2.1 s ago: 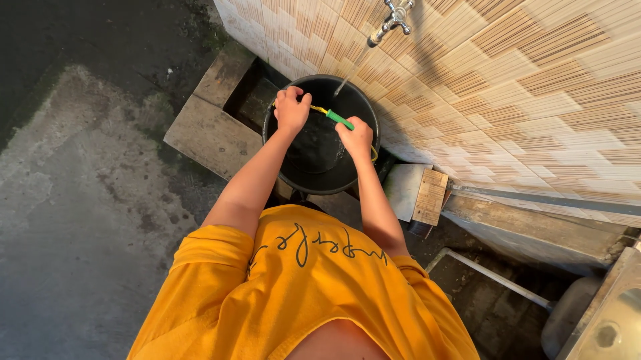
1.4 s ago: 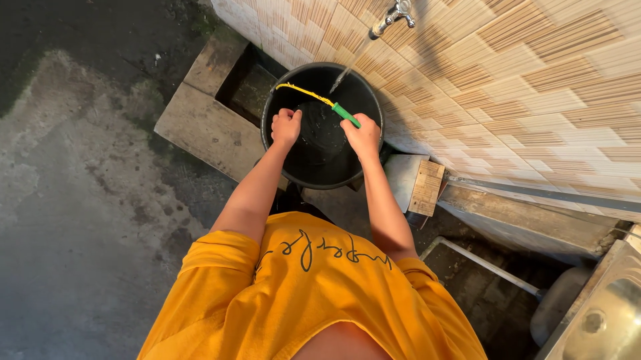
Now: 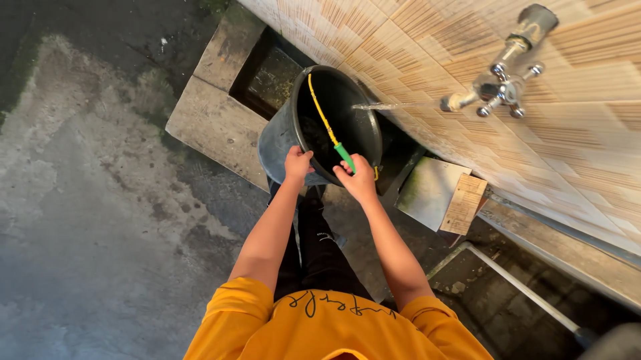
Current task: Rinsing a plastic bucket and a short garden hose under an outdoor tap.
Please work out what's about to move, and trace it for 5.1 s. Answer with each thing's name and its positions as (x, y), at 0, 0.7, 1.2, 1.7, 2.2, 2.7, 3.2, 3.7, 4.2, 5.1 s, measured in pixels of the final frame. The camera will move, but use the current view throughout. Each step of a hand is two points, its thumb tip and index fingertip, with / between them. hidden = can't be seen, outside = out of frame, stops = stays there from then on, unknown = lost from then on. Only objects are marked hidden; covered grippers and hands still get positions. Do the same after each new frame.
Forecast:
black plastic bucket with yellow and green handle: (320, 128) (285, 109) (245, 101) (235, 94) (233, 84) (246, 80) (268, 74) (301, 76) (322, 90) (322, 111)
left hand: (312, 151)/(308, 151) (296, 138)/(289, 142) (292, 120)/(284, 122) (295, 104)/(287, 104) (301, 102)/(296, 98) (303, 106)/(297, 100) (322, 97)/(296, 95) (315, 101)/(315, 92) (335, 108)/(334, 100) (320, 100)/(325, 96)
right hand: (337, 166)/(347, 166) (299, 159)/(303, 141) (290, 144)/(297, 135) (291, 133)/(298, 132) (297, 129)/(296, 127) (297, 130)/(295, 127) (293, 125)/(290, 122) (270, 127)/(281, 131) (281, 123)/(296, 117) (354, 123)/(372, 116)

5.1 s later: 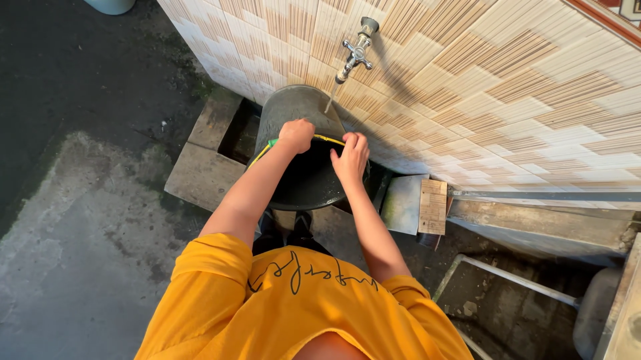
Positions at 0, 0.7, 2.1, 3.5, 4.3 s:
black plastic bucket with yellow and green handle: (306, 146) (303, 149) (311, 154) (320, 144) (322, 141)
left hand: (304, 140)/(307, 138) (320, 139)/(312, 118) (326, 118)/(317, 121) (332, 125)/(325, 123) (335, 128)/(326, 124)
right hand: (333, 149)/(345, 139) (322, 139)/(332, 131) (333, 142)/(334, 128) (333, 117)/(327, 118) (331, 99)/(326, 104)

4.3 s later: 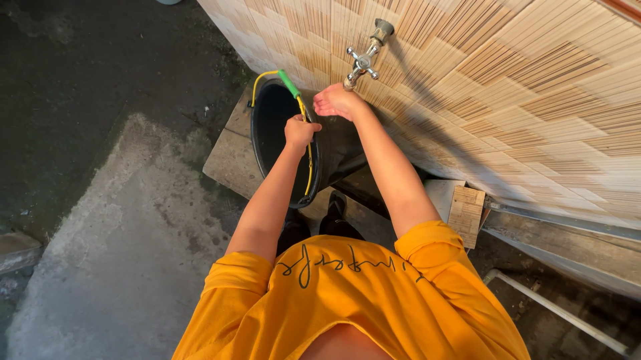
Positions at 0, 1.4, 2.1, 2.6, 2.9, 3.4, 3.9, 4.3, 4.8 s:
black plastic bucket with yellow and green handle: (306, 138) (312, 133) (317, 132) (318, 128) (314, 125) (323, 128) stops
left hand: (320, 125)/(312, 121) (320, 132)/(315, 127) (324, 136)/(318, 128) (332, 145)/(327, 135) (315, 102)/(330, 110) (331, 94)/(324, 102) (323, 121)/(317, 119) (318, 129)/(312, 125) (318, 130)/(308, 121)
right hand: (319, 94)/(315, 98) (334, 82)/(326, 83) (315, 89)/(315, 103) (309, 115)/(322, 118) (309, 125)/(311, 127) (302, 152)/(319, 140) (307, 167)/(319, 146) (348, 84)/(340, 86) (325, 89)/(320, 93)

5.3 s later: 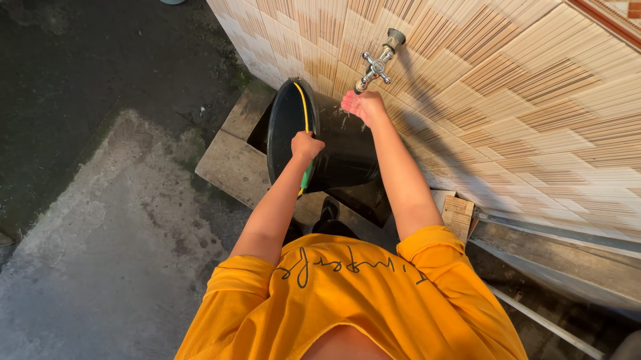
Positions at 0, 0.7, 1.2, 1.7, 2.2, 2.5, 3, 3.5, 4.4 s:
black plastic bucket with yellow and green handle: (324, 140) (326, 137) (325, 138) (323, 137) (314, 131) (315, 132) (322, 135) stops
left hand: (321, 144)/(312, 135) (321, 148)/(313, 142) (321, 152)/(314, 144) (323, 152)/(316, 148) (323, 145)/(327, 147) (320, 119)/(323, 124) (329, 130)/(321, 129) (313, 140)/(308, 133) (313, 145)/(305, 139)
right hand: (356, 94)/(351, 93) (356, 84)/(351, 83) (333, 94)/(331, 98) (307, 113)/(320, 123) (313, 133)/(331, 132) (311, 138)/(325, 134) (298, 156)/(318, 149) (356, 102)/(344, 105) (352, 87)/(343, 87)

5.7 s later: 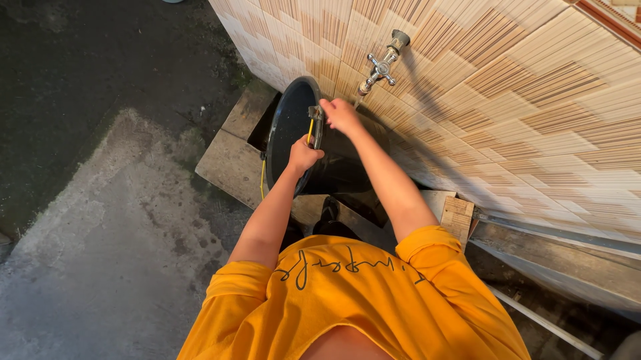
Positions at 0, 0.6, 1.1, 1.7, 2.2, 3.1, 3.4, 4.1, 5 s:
black plastic bucket with yellow and green handle: (324, 139) (318, 132) (316, 144) (327, 146) (326, 137) (327, 138) (327, 136) (328, 135) (308, 126)
left hand: (322, 153)/(314, 147) (323, 162)/(318, 152) (322, 120)/(318, 120) (325, 138)/(322, 132) (324, 145)/(323, 137) (326, 148)/(324, 143) (324, 147)/(324, 141) (327, 148)/(325, 142) (317, 155)/(314, 144)
right hand: (320, 100)/(327, 112) (311, 126)/(326, 127) (306, 150)/(320, 145) (320, 153)/(325, 151) (363, 94)/(355, 95) (347, 90)/(341, 88) (356, 89)/(349, 90) (326, 103)/(325, 109) (312, 123)/(322, 120)

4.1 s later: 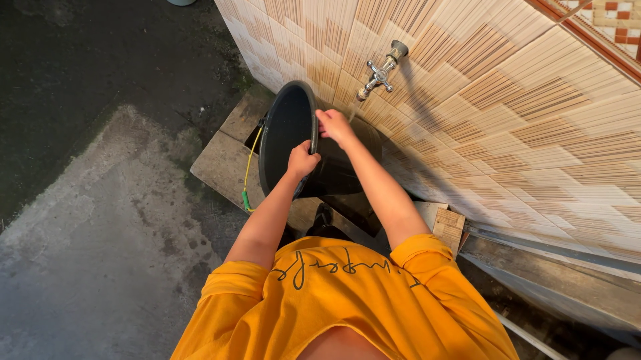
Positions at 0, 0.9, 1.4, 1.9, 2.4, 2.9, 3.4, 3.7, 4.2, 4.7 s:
black plastic bucket with yellow and green handle: (319, 142) (299, 132) (301, 125) (296, 134) (304, 144) (301, 150) (314, 146) stops
left hand: (316, 155)/(316, 149) (307, 161)/(305, 151) (294, 162)/(303, 147) (299, 115)/(303, 124) (308, 125)/(304, 120) (298, 149)/(296, 141) (299, 149)/(298, 144) stops
right hand: (318, 111)/(318, 117) (303, 130)/(313, 127) (304, 125)/(315, 123) (289, 134)/(298, 131) (287, 159)/(301, 154) (348, 121)/(343, 120) (335, 103)/(326, 104) (352, 102)/(342, 103) (314, 116)/(310, 120) (357, 101)/(350, 100)

